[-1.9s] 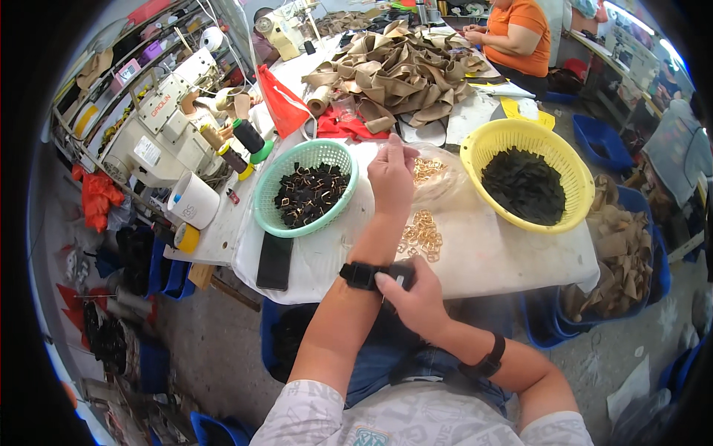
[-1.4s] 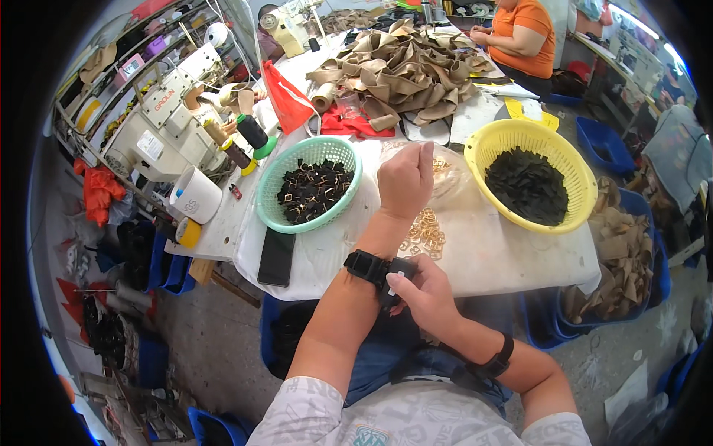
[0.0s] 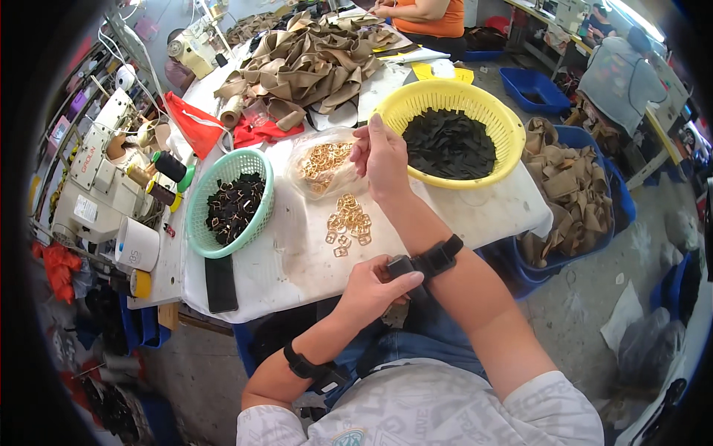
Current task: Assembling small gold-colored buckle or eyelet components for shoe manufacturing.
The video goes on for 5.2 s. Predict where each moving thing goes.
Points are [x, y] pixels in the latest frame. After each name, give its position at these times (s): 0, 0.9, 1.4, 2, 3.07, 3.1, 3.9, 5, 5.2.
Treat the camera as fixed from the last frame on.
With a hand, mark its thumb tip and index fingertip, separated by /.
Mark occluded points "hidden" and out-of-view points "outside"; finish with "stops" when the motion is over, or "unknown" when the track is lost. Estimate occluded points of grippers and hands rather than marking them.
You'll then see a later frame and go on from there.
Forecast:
small black strap piece: hidden hidden hidden hidden hidden hidden [332, 254] [367, 193] [373, 189]
left hand: [415, 274]/[411, 273] [396, 252]/[397, 262] [412, 265]/[411, 271] [400, 259]/[404, 274] [305, 186]/[314, 193] [306, 187]/[314, 194] [295, 192]/[303, 195] [327, 218]/[327, 219] [332, 237]/[331, 230]
right hand: [377, 115]/[356, 136] [323, 149]/[337, 159] [357, 117]/[343, 141] [370, 106]/[353, 130] [443, 155]/[443, 152] [445, 150]/[445, 147] [342, 254]/[339, 255] [371, 201]/[369, 204] [380, 192]/[378, 193]

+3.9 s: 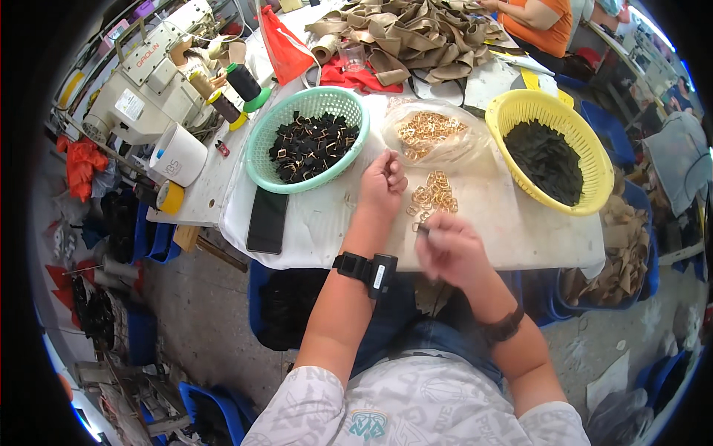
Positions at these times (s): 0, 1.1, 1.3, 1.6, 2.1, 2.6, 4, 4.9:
small black strap piece: [423, 229] [466, 178] [469, 177] [472, 175] [449, 198] [443, 198] [437, 216] [439, 214]
small gold buckle: hidden hidden hidden hidden [424, 197] [430, 204] [438, 211] [432, 209]
left hand: [387, 151]/[395, 156] [414, 188]/[414, 189] [412, 208]/[414, 201] [411, 205]/[410, 199] [415, 193]/[418, 193] [421, 195]/[423, 196] [433, 211]/[436, 210] [426, 206]/[428, 205]
right hand: [434, 233]/[429, 232] [467, 188]/[463, 190] [475, 182]/[472, 182] [474, 182]/[471, 181] [452, 205]/[448, 196] [448, 204]/[447, 200] [443, 214]/[443, 211] [441, 215]/[442, 212]

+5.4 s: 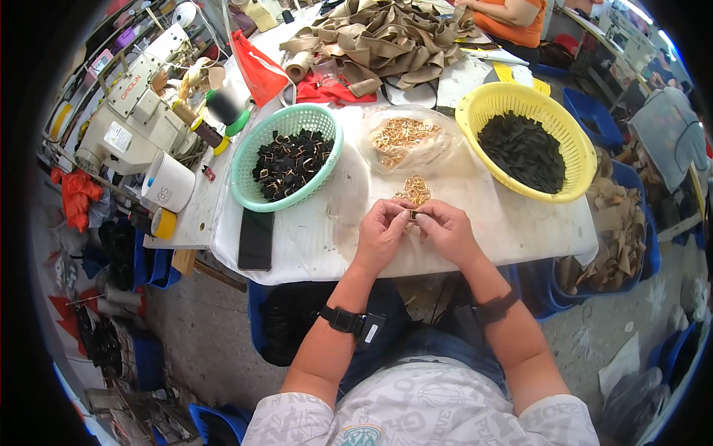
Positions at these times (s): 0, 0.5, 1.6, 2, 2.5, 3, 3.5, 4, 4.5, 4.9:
right hand: [419, 217]/[416, 216] [427, 206]/[424, 211] [426, 209]/[425, 211] [423, 210]/[421, 215] [426, 208]/[423, 210] [422, 211]/[418, 212] [421, 214]/[417, 218] [435, 198]/[427, 206] [426, 210]/[422, 214] [418, 217]/[414, 216]

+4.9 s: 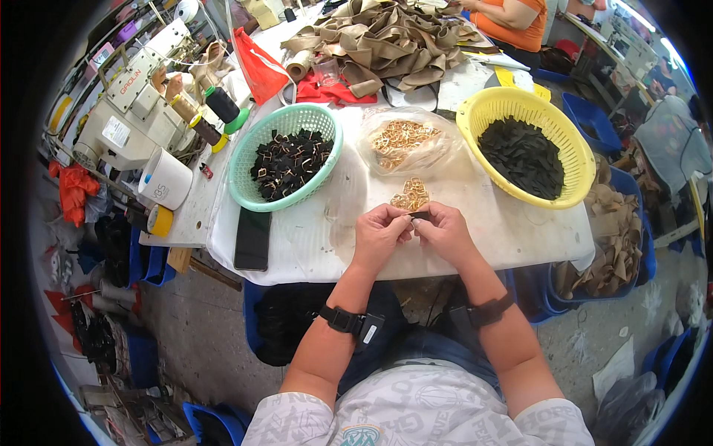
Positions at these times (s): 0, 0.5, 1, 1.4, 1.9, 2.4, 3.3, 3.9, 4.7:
right hand: [417, 220]/[412, 219] [417, 219]/[414, 220] [418, 216]/[415, 224] [422, 218]/[413, 221] [417, 216]/[415, 222] [425, 212]/[424, 217] stops

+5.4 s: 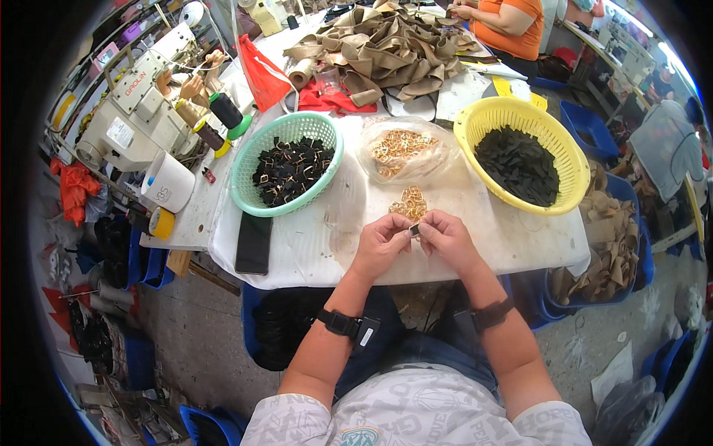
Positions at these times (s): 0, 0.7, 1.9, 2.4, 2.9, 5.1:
right hand: [420, 226]/[421, 231] [423, 226]/[425, 224] [423, 226]/[421, 226] [423, 228]/[423, 227] [410, 237]/[410, 229] [422, 228]/[421, 229]

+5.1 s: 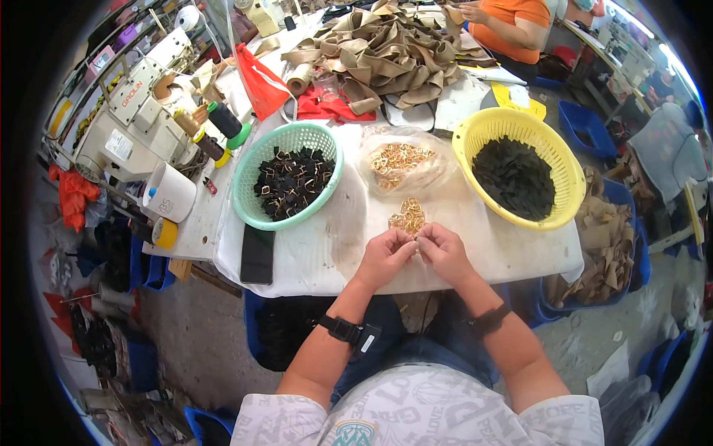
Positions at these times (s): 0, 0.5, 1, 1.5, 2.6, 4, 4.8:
right hand: [420, 240]/[419, 241] [414, 242]/[412, 238] [405, 249]/[406, 241] [408, 252]/[411, 247] [416, 236]/[413, 238] [424, 225]/[423, 236] [434, 216]/[434, 230]

